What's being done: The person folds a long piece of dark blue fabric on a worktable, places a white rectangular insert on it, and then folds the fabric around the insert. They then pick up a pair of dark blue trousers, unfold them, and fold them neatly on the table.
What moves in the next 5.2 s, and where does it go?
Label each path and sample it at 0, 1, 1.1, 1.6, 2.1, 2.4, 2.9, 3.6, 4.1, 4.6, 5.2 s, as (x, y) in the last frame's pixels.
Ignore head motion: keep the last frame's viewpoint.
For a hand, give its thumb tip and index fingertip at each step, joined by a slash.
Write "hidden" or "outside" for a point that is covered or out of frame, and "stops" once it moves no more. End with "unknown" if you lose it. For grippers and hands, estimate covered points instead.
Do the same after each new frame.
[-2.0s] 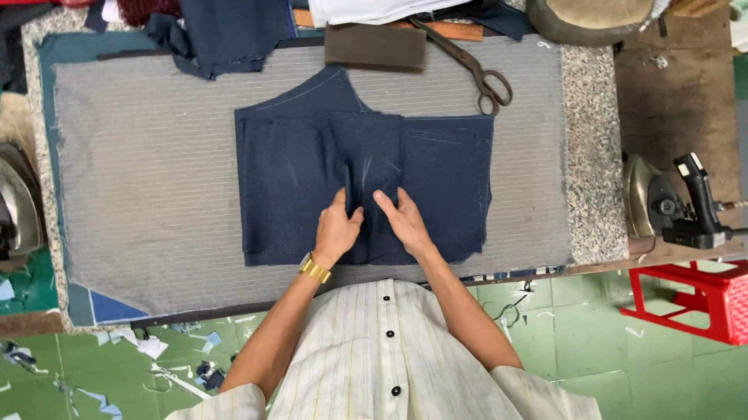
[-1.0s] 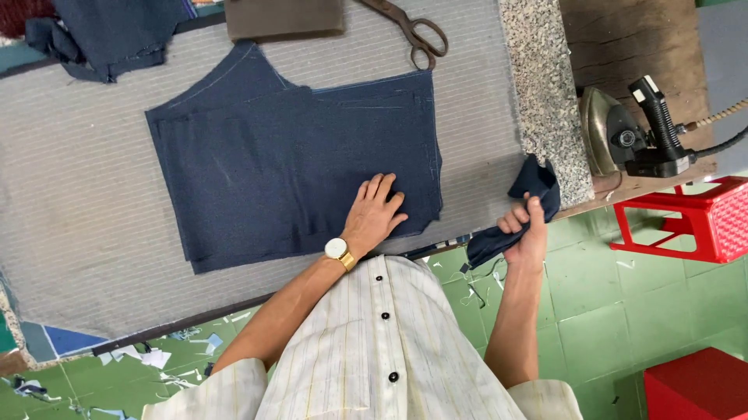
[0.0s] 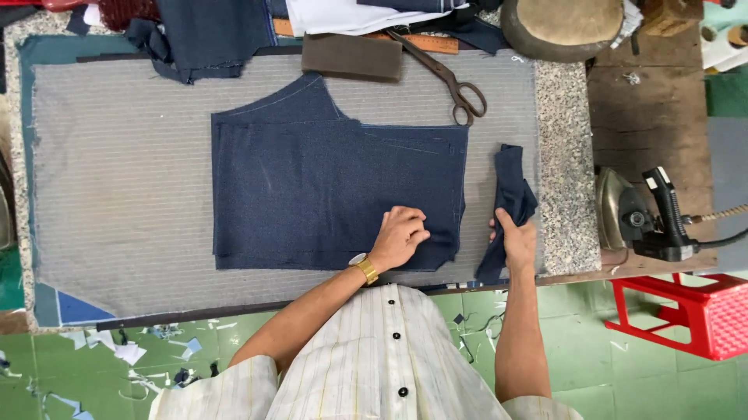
dark blue trouser fabric panels: (333, 187) (298, 192) (301, 194) (311, 195) (307, 193) (301, 190) (301, 190) (307, 192) (289, 193) (294, 192) (300, 193)
left hand: (428, 231)/(419, 238) (56, 201)/(33, 197) (139, 188)/(111, 180) (185, 195)/(160, 183) (160, 186)/(134, 176) (347, 216)/(336, 201) (433, 244)/(428, 232) (390, 202)/(392, 202) (62, 217)/(58, 202) (323, 219)/(324, 215) (388, 243)/(382, 235)

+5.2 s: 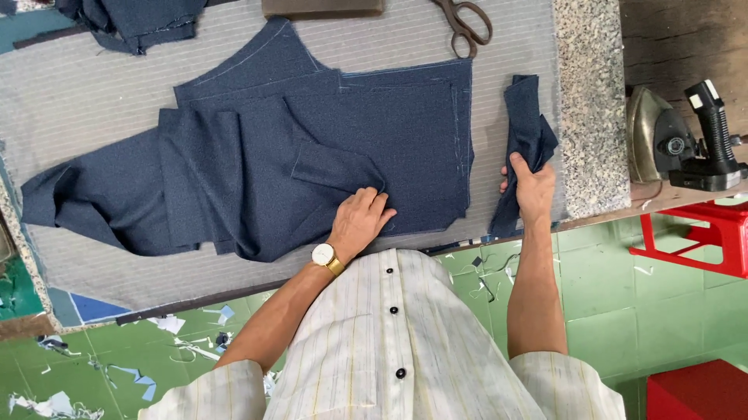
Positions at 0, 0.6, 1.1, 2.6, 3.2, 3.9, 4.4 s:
dark blue trouser fabric panels: (292, 163) (290, 165) (269, 167) (288, 158) (283, 159) (282, 159) (271, 170)
small dark blue fabric piece: (526, 146) (527, 145) (524, 150) (525, 145) (526, 144) (510, 146) (468, 138)
left hand: (392, 208)/(385, 199) (363, 192)/(360, 194) outside (345, 184)/(353, 171) (399, 219)/(392, 218) (183, 216)/(172, 210) (111, 258)/(94, 256)
right hand: (513, 154)/(510, 166) (515, 153)/(512, 166) (514, 156)/(513, 164) (515, 153)/(513, 165) (514, 153)/(512, 165) (490, 152)/(497, 165) (442, 157)/(466, 166)

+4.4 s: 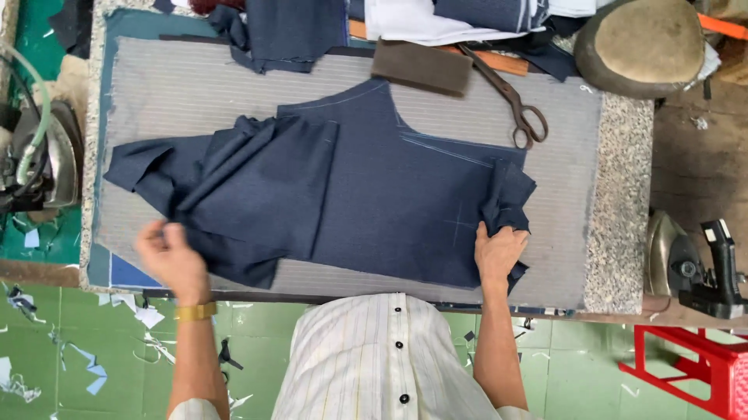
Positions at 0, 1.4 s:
dark blue trouser fabric panels: (327, 192) (309, 209)
left hand: (176, 229)/(164, 223) outside
right hand: (481, 223)/(500, 236) outside

